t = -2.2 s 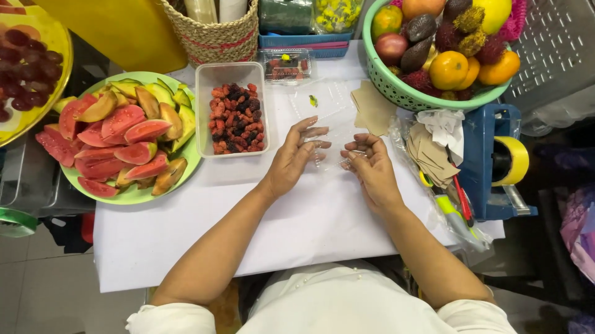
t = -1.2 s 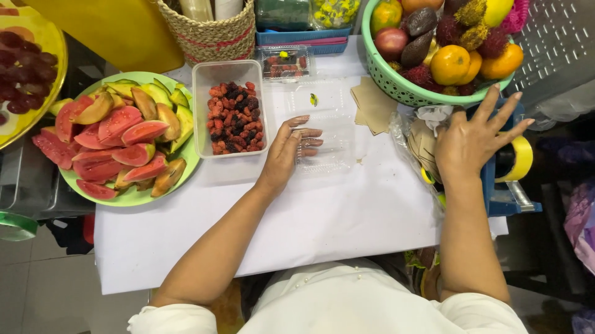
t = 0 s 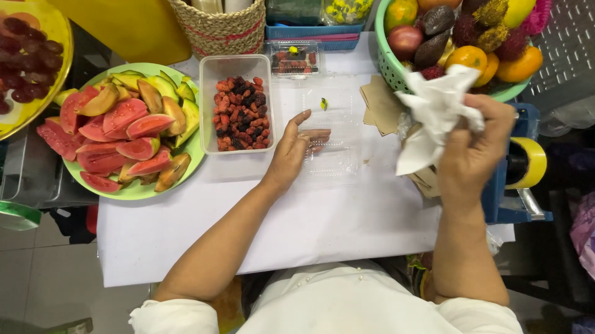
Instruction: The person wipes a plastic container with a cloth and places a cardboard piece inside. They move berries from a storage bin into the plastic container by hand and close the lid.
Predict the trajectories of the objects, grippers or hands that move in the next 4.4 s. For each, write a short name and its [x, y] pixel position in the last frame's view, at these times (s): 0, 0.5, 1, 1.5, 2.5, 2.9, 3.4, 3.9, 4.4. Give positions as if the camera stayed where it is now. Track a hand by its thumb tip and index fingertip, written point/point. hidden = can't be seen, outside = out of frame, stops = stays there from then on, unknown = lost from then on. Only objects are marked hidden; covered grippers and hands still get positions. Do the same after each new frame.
clear plastic clamshell container: [329, 132] [319, 139] [320, 140] [320, 130] [336, 150] [345, 174] [342, 171] [333, 148] [328, 142]
crumpled white tissue: [437, 111] [312, 104] [327, 112] [324, 144] [404, 107] [346, 132] [356, 132] [367, 122] [344, 154]
left hand: [305, 137]/[311, 113] [304, 146]/[302, 111] [301, 139]/[300, 112] [294, 135]/[294, 107] [310, 135]/[320, 120] [324, 147]/[339, 150] [324, 148]/[334, 151] [304, 134]/[317, 130] [299, 128]/[313, 126]
right hand: [461, 119]/[466, 106] [324, 119]/[313, 107] [339, 126]/[325, 121] [335, 159]/[325, 154] [408, 115]/[418, 91] [353, 134]/[352, 115] [364, 137]/[361, 122] [378, 127]/[376, 112] [353, 153]/[336, 146]

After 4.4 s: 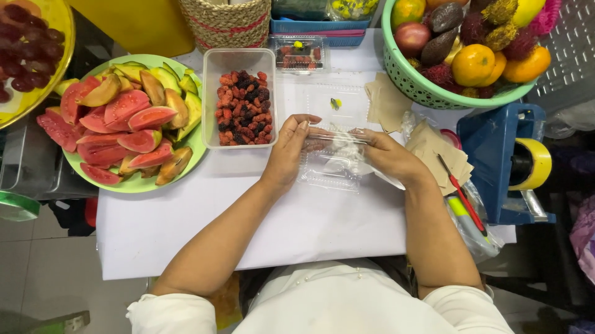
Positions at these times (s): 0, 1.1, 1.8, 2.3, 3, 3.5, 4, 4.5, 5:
clear plastic clamshell container: [333, 137] [326, 124] [332, 115] stops
crumpled white tissue: [350, 150] [391, 116] [353, 139] [349, 144] [313, 115] [336, 129] [340, 132] stops
crumpled white tissue: hidden hidden hidden hidden [364, 128] [414, 100] [588, 96] hidden hidden
left hand: [304, 123]/[318, 121] [295, 119]/[305, 113] [347, 156]/[326, 108] [328, 151]/[333, 127] [312, 135]/[309, 123] [320, 142]/[328, 124] [323, 145]/[332, 126] stops
right hand: [358, 150]/[341, 142] [400, 107]/[395, 86] [349, 149]/[360, 115] [372, 126]/[372, 117] [358, 139]/[360, 119] [433, 128]/[427, 86] outside [511, 106]/[508, 97] [525, 91]/[514, 100]

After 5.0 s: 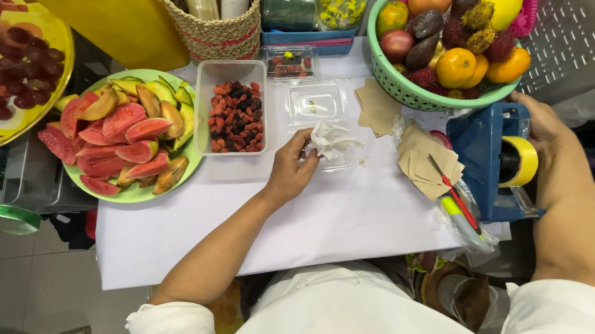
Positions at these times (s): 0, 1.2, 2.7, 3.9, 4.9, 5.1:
crumpled white tissue: [332, 140] [345, 164] [448, 126] [436, 123] [442, 164] [440, 163]
red-handled scissors: [454, 192] [454, 192] [448, 181] hidden hidden hidden
left hand: [316, 151]/[322, 135] [341, 173]/[344, 164] [312, 145]/[310, 126] stops
right hand: [509, 92]/[500, 101] [345, 177]/[345, 156] [459, 192]/[462, 191] [431, 136]/[444, 126] [425, 174]/[437, 152] [432, 161]/[433, 150]

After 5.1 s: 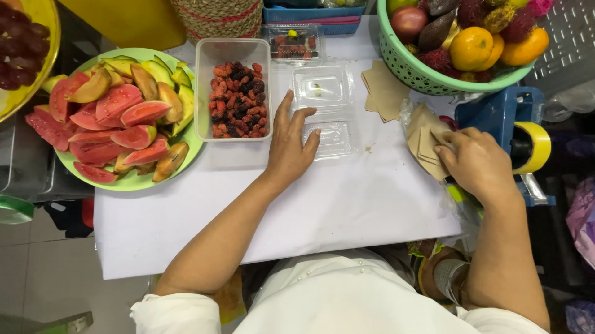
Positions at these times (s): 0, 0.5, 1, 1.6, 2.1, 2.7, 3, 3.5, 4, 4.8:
crumpled white tissue: [449, 149] [446, 144] [361, 116] [351, 142] [362, 134] hidden hidden hidden hidden [363, 136]
small brown cardboard piece: [441, 139] [450, 115] [333, 123] [330, 133] [333, 139] [333, 134] [331, 138] [329, 140] [324, 135] [324, 135]
left hand: [316, 131]/[315, 113] [315, 129]/[315, 109] [312, 123]/[335, 128] [325, 131]/[332, 126] [322, 141]/[336, 131] [310, 124]/[304, 102] [306, 128]/[308, 106] [305, 128]/[310, 101] [302, 124]/[304, 96] [301, 121]/[297, 93]
right hand: [440, 147]/[441, 136] [464, 122]/[455, 121] [352, 114]/[336, 111] [346, 133]/[339, 121] [340, 135]/[341, 123] [345, 127]/[345, 125] [341, 132]/[344, 127] [342, 140]/[340, 135] [350, 130]/[345, 123] [348, 151]/[352, 131]

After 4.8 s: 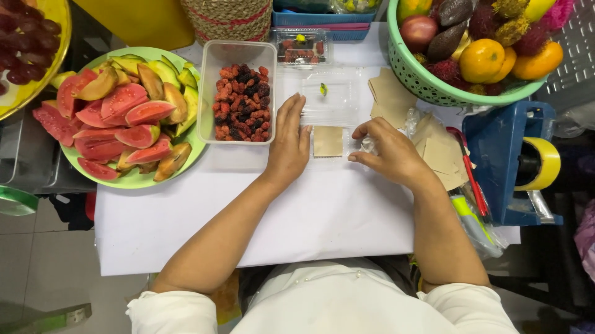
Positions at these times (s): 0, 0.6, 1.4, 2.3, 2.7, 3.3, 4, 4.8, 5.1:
clear plastic clamshell container: [329, 113] [321, 106] [319, 102] [327, 106] stops
crumpled white tissue: [368, 144] [360, 140] [352, 139] [359, 144] [360, 140] [368, 157] [369, 157] [370, 159] [369, 154]
small brown cardboard piece: [327, 141] [324, 129] [320, 125] [329, 130] stops
left hand: [306, 126]/[303, 98] [310, 126]/[299, 93] [325, 138]/[303, 104] [328, 140]/[314, 105] [328, 141]/[317, 108] [328, 140]/[318, 109] [327, 139]/[318, 110] [329, 139]/[319, 109] [337, 145]/[336, 113]
right hand: [352, 158]/[357, 138] [347, 153]/[348, 125] [344, 146]/[341, 122] [366, 122]/[360, 100] [365, 116]/[363, 94] [369, 132]/[370, 117] [372, 130]/[375, 117] [369, 132]/[367, 119] [374, 135]/[369, 131]

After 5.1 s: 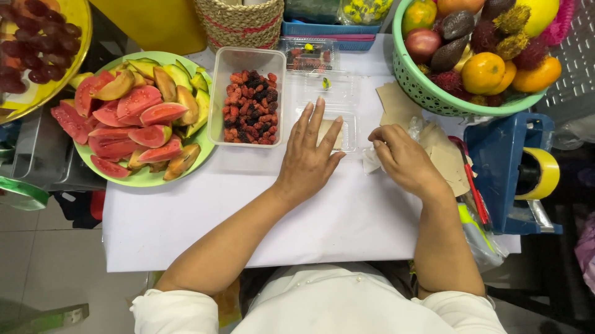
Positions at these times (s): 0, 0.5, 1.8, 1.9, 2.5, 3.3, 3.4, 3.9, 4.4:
crumpled white tissue: [372, 160] [372, 181] stops
plastic bin of berries: [247, 98] [247, 98] [265, 99] [267, 100] stops
left hand: [341, 150]/[341, 119] [336, 142]/[337, 112] [303, 137]/[299, 136] [307, 138]/[302, 136] [257, 91]/[250, 84] [232, 95]/[240, 78] [234, 96]/[240, 79] [237, 97]/[242, 80] [234, 91]/[240, 76]
right hand: [377, 142]/[372, 138] [358, 194]/[356, 172] [361, 144]/[359, 125] [361, 144]/[358, 126] [373, 141]/[376, 146] [359, 141]/[360, 133] [345, 132]/[342, 124] [297, 93]/[291, 101] [267, 107]/[263, 97]

